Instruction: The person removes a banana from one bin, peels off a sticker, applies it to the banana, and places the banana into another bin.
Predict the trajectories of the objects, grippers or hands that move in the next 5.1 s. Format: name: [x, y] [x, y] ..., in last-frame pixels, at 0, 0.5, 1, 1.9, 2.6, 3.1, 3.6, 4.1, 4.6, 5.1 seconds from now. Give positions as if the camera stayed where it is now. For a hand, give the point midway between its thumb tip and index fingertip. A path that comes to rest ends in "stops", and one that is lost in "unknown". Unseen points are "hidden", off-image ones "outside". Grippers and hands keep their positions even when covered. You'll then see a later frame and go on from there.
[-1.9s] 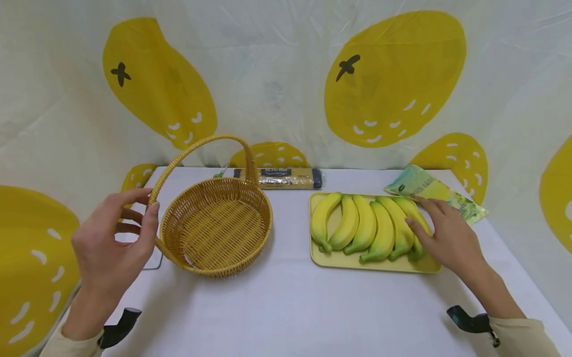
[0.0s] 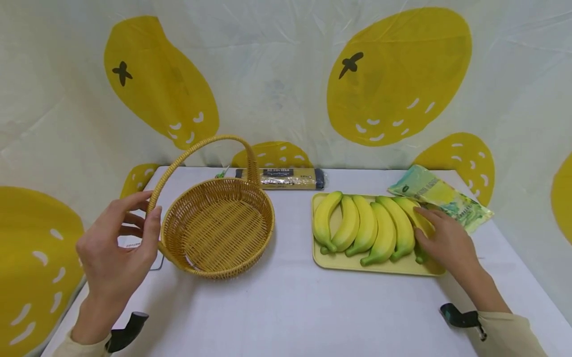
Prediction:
yellow banana: [421, 220] [419, 219] [421, 217] [428, 212] [426, 204] [411, 197] [394, 192] [378, 190] [355, 188] [332, 188]
right hand: [423, 221] [422, 216] [425, 216] [431, 211] [427, 202] [410, 194] [393, 189] [376, 188] [353, 188] [328, 186]

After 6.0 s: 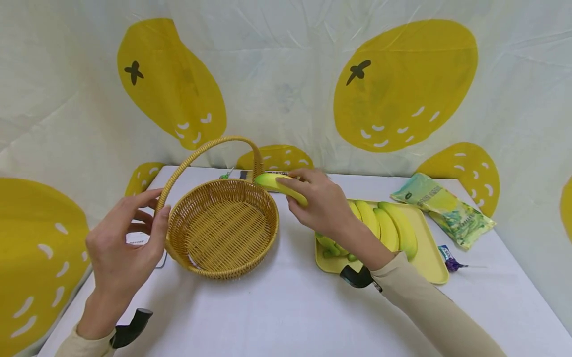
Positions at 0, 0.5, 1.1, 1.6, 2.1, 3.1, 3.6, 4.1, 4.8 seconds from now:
yellow banana: [291, 190] [264, 196] [247, 198] [240, 199] [238, 204] [241, 206] [247, 209] stops
right hand: [289, 189] [262, 194] [243, 197] [237, 197] [237, 200] [237, 202] [253, 201] [280, 198] [337, 196]

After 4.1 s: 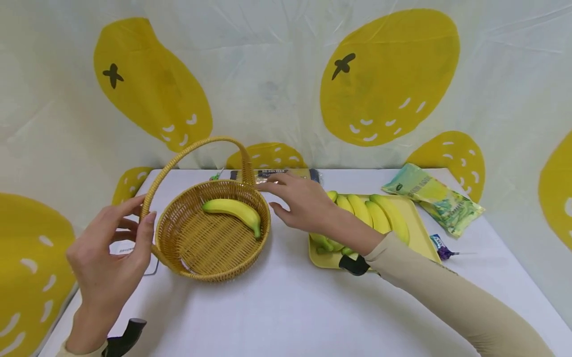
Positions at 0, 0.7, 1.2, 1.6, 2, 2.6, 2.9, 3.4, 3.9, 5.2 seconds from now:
yellow banana: [397, 218] [397, 218] [397, 218] [394, 216] [397, 215] [400, 217] [402, 218] [401, 208] [385, 200] [298, 187]
right hand: [270, 197] [327, 192] [373, 194] [391, 206] [399, 211] [400, 215] [404, 214] [403, 205] [384, 194] [299, 183]

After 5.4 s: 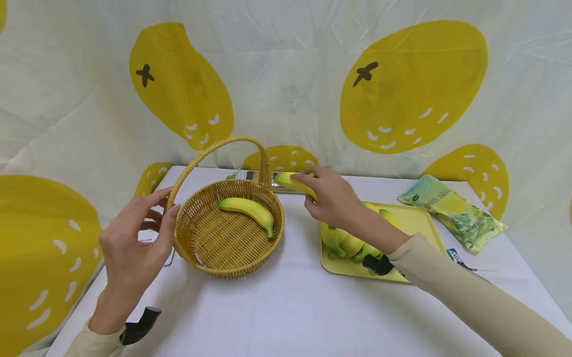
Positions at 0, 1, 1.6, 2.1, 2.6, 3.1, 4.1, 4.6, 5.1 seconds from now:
yellow banana: [306, 188] [256, 199] [237, 211] [236, 218] [238, 217] [240, 217] [246, 219] stops
right hand: [305, 187] [255, 196] [233, 209] [230, 217] [228, 216] [227, 215] [301, 195] [340, 196] [371, 207]

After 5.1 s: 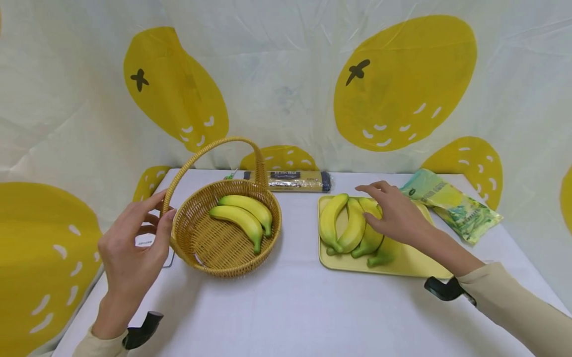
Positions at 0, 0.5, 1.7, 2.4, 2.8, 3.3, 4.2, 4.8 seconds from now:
yellow banana: [389, 247] [391, 229] [400, 235] [404, 219] [391, 214] [362, 203] [325, 199] [301, 200]
right hand: [367, 202] [385, 216] [398, 224] [400, 212] [387, 205] [358, 195] [320, 191] [296, 193]

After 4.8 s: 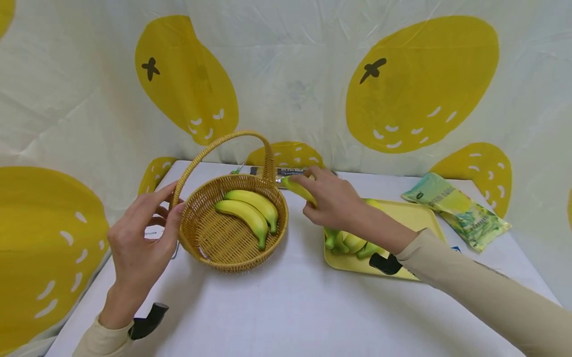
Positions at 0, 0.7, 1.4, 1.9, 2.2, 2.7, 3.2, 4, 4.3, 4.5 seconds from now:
yellow banana: [311, 198] [278, 199] [256, 202] [245, 213] [241, 217] [235, 226] stops
right hand: [305, 192] [270, 192] [245, 195] [232, 205] [228, 211] [221, 222] [228, 218] [266, 205] [289, 200] [306, 201]

